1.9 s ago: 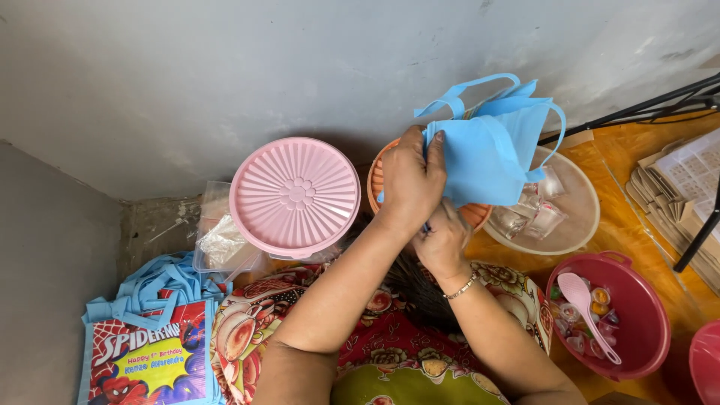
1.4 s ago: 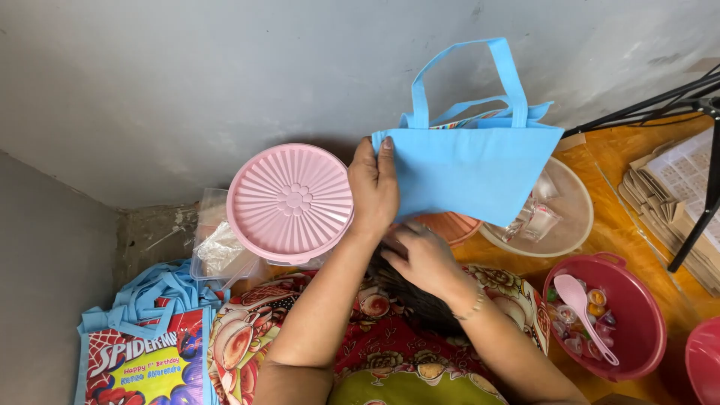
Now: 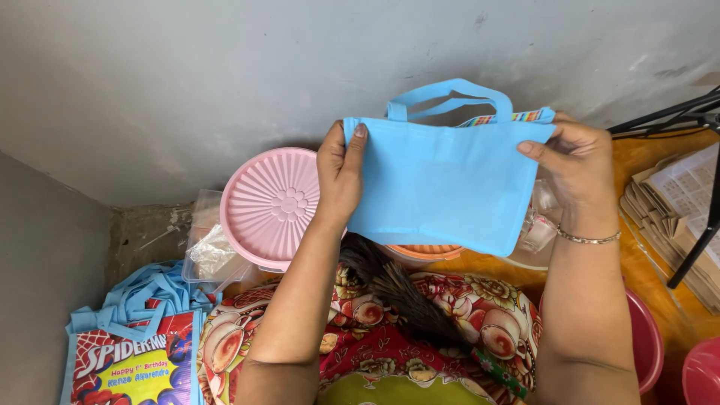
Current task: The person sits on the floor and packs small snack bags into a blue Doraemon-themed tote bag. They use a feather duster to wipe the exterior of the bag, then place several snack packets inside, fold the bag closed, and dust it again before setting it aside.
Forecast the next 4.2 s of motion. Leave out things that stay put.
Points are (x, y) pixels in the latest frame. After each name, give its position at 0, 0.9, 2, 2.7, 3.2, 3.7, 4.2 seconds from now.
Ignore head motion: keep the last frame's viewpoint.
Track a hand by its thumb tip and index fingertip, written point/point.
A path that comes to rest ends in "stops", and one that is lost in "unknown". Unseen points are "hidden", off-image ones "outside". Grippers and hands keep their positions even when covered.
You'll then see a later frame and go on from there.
blue Doraemon tote bag: (444, 182) (447, 183) (439, 190) (430, 204) (418, 207) (422, 205) (417, 198)
left hand: (359, 130)/(361, 149) (376, 130)/(366, 128) (445, 215)/(420, 172) (429, 264)/(377, 213) (419, 249)/(395, 253) (424, 258)/(406, 254) (414, 241)/(381, 202)
right hand: (520, 148)/(530, 134) (514, 143)/(524, 143) (465, 205)/(484, 230) (446, 257)/(459, 257) (434, 254)/(457, 241) (444, 244)/(475, 232) (420, 268)/(420, 252)

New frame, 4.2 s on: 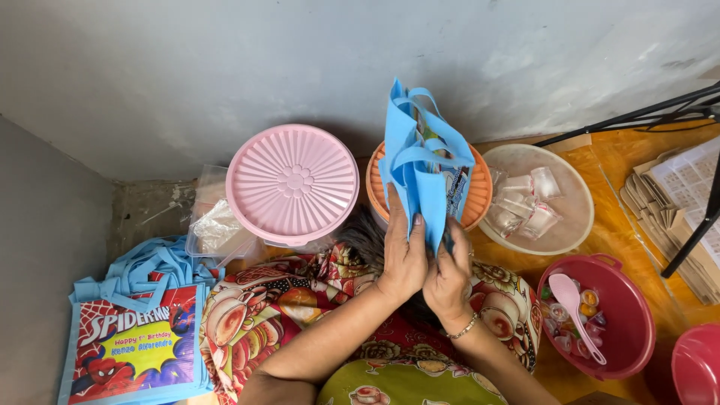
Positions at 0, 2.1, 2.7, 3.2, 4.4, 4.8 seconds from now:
blue Doraemon tote bag: (425, 174) (407, 168) (403, 173) (386, 180) (405, 176) (411, 176)
feather duster: (419, 309) hidden (220, 268) (434, 187) (513, 175) (497, 193)
left hand: (421, 215)/(390, 177) (360, 126)/(373, 130) (350, 149)/(377, 131) (353, 147)/(376, 169) (365, 148)/(380, 138) (389, 138)/(401, 134)

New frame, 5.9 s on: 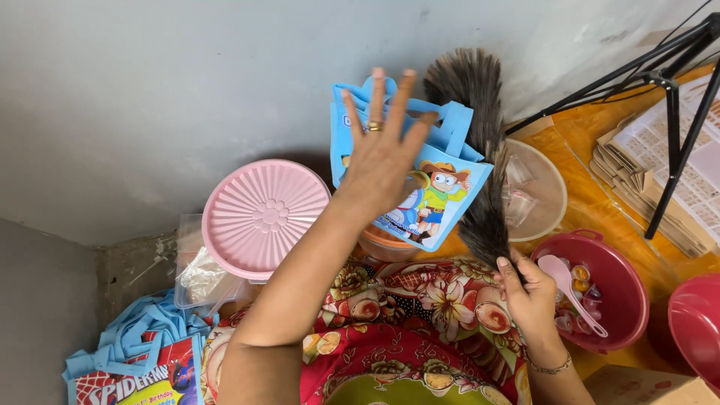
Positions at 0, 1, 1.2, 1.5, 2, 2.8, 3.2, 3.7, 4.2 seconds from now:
blue Doraemon tote bag: (419, 180) (399, 189) (392, 183) (393, 157) (405, 180) (396, 162) (392, 162) (410, 182) (393, 184)
feather duster: (484, 174) (513, 200) (468, 230) (511, 212) (471, 201) (549, 120) (435, 92) (491, 121) (445, 135)
left hand: (414, 174)/(428, 111) (425, 159)/(421, 152) (406, 151)/(411, 151) (410, 124)/(426, 129) (380, 149)/(401, 149) (426, 207)/(417, 207) (389, 198)/(380, 193) (381, 214)/(365, 200) (396, 219)/(363, 214)
right hand: (501, 264)/(503, 245) (508, 313)/(510, 287) (490, 315)/(486, 291) (524, 298)/(521, 277) (496, 287)/(496, 265) (485, 195)/(506, 176) (446, 175)/(451, 169) (443, 219)/(459, 199) (429, 220)/(436, 208)

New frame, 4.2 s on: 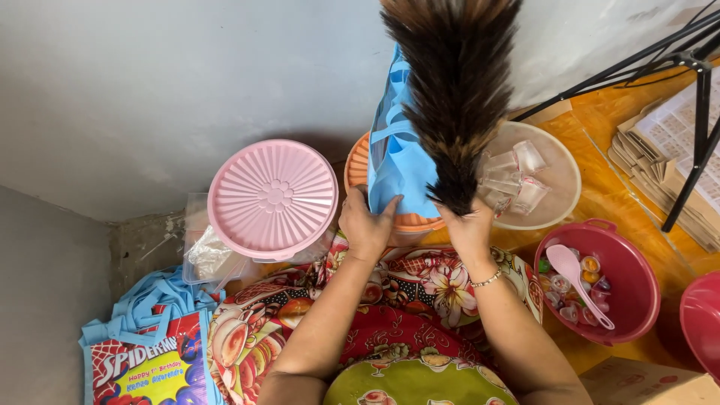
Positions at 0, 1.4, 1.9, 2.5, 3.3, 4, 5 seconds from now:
blue Doraemon tote bag: (399, 163) (401, 153) (458, 135) (424, 138) (392, 150) (389, 142) (404, 135)
feather duster: (456, 113) (470, 121) (397, 127) (463, 163) (465, 152) (531, 135) (497, 312)
left hand: (402, 200)/(368, 194) (398, 196)/(381, 175) (397, 204)/(397, 188) (414, 175)/(415, 169) (369, 151)/(354, 146) (357, 160)/(346, 153) (365, 148)/(369, 141)
right hand: (435, 201)/(443, 189) (415, 226)/(442, 209) (406, 219)/(405, 212) (447, 221)/(439, 230) (492, 231)/(491, 220) (521, 209)/(521, 198) (615, 389)/(594, 351)

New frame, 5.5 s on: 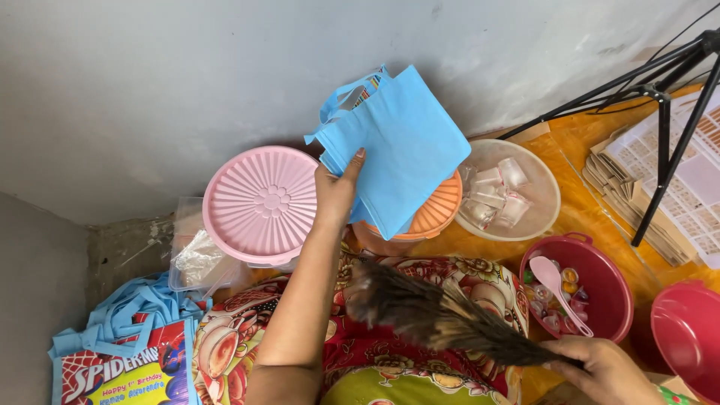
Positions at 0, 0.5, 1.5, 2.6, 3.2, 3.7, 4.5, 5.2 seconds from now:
blue Doraemon tote bag: (396, 152) (396, 154) (404, 160) (404, 156) (410, 152) (403, 167) (429, 156) (433, 173)
feather duster: (456, 321) (577, 236) (479, 171) (491, 180) (476, 105) (459, 66) (537, 3) (486, 21)
left hand: (364, 152)/(358, 144) (350, 144)/(342, 135) (364, 144)/(373, 153) (358, 137)/(361, 130) (421, 155)/(399, 132) (422, 160)/(431, 132) (369, 160)/(367, 145) (380, 170)/(382, 152)
right hand: (544, 367)/(529, 350) (649, 342)/(641, 337) (490, 224)/(488, 217) (499, 240)/(497, 233) (423, 215)/(448, 188) (445, 155)/(449, 149) (499, 92)/(498, 75) (496, 119)/(495, 110)

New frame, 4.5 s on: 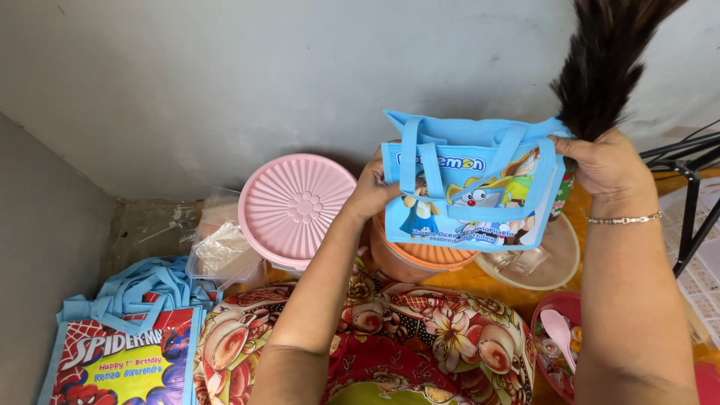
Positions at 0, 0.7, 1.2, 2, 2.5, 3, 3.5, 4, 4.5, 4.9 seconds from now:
blue Doraemon tote bag: (472, 189) (470, 206) (470, 184) (477, 196) (478, 194) (457, 214) (480, 203) (469, 205) (464, 196) (461, 217)
feather duster: (602, 68) (546, 74) (565, 79) (651, 128) (513, 230) (483, 208) (615, 139) (598, 56) (607, 43) (595, 50)
left hand: (416, 183)/(416, 168) (422, 194)/(426, 177) (439, 159)/(430, 174) (471, 156)/(452, 163) (499, 132)/(503, 138) (566, 94)/(547, 103) (530, 119)/(536, 108) (498, 149)/(506, 87) (412, 187)/(380, 191) (420, 218)/(389, 223)
right hand: (551, 142)/(552, 125) (540, 166)/(540, 157) (526, 147)/(530, 145) (589, 175)/(593, 176) (485, 280)/(482, 270) (422, 257)/(445, 238) (512, 190)/(529, 195) (553, 81)/(591, 107) (578, 63)/(590, 78) (572, 67)/(575, 73)

